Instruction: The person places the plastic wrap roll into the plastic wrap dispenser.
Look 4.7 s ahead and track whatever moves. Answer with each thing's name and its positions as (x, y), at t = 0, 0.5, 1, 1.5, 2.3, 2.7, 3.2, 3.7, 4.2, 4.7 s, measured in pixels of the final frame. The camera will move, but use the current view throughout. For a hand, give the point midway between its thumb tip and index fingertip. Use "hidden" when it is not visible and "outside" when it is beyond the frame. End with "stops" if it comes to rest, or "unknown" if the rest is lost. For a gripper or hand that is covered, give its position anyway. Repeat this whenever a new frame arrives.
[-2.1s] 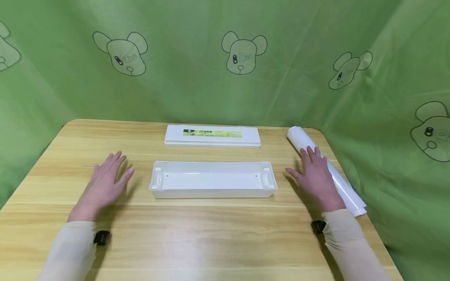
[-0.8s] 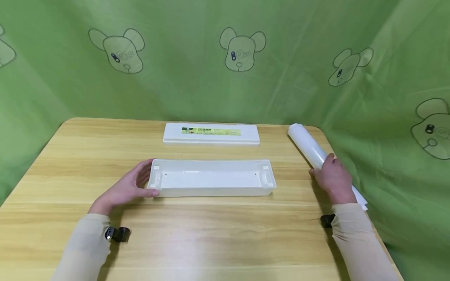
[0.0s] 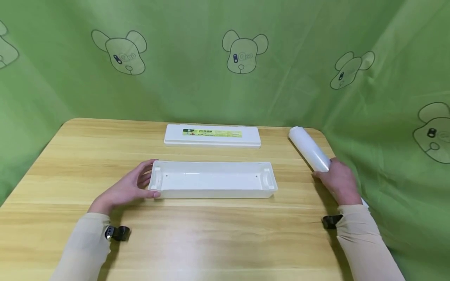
plastic wrap roll: (326, 165) (326, 164) (315, 162) (308, 156) (296, 153) (291, 155) (282, 156) (272, 158) (261, 158) (250, 161)
right hand: (331, 169) (329, 163) (318, 159) (313, 154) (303, 152) (299, 155) (291, 157) (282, 158) (272, 159) (262, 161)

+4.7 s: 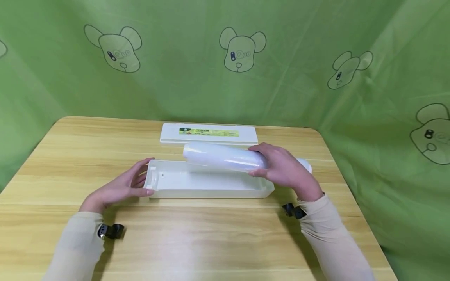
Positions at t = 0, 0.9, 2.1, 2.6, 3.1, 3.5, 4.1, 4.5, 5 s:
plastic wrap roll: (247, 161) (226, 165) (213, 170) (210, 172) (210, 175) stops
right hand: (259, 161) (240, 165) (227, 171) (225, 173) stops

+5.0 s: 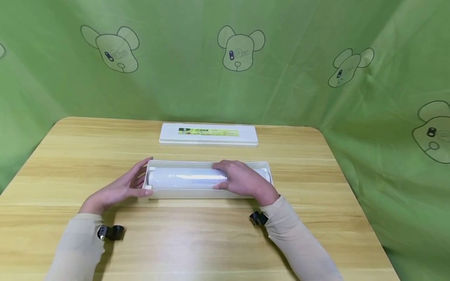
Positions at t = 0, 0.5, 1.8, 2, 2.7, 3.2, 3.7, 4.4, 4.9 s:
right hand: (224, 176) (224, 176) (250, 158) (256, 153) (262, 140) (262, 134) unknown

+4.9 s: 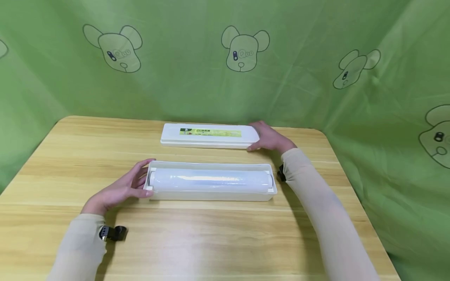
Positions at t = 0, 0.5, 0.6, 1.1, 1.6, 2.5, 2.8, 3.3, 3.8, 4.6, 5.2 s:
white dispenser lid with green label: (210, 134) (211, 135) (211, 135) (211, 132) (215, 132) (216, 138) (216, 139) (214, 142) (214, 146) (210, 149) (210, 152)
left hand: (166, 175) (166, 175) (166, 174) (167, 174) (166, 174) (166, 175) (165, 174) (166, 175) (164, 174) (168, 144) (169, 146)
right hand: (259, 137) (261, 137) (261, 137) (263, 136) (269, 137) (273, 142) (272, 144) (271, 146) (271, 149) (269, 151) (270, 155)

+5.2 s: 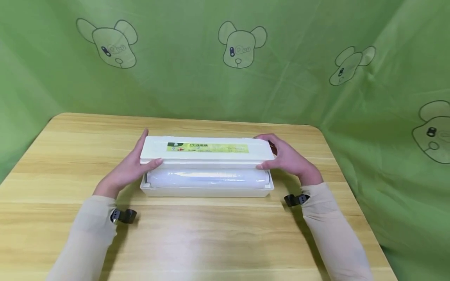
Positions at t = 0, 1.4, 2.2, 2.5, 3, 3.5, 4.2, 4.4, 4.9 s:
white dispenser lid with green label: (207, 150) (208, 166) (208, 168) stops
left hand: (166, 144) (168, 161) (168, 164) (168, 164) (168, 167) (166, 171) (163, 172) stops
right hand: (267, 152) (270, 166) (269, 170) (269, 170) (268, 170) (273, 172) stops

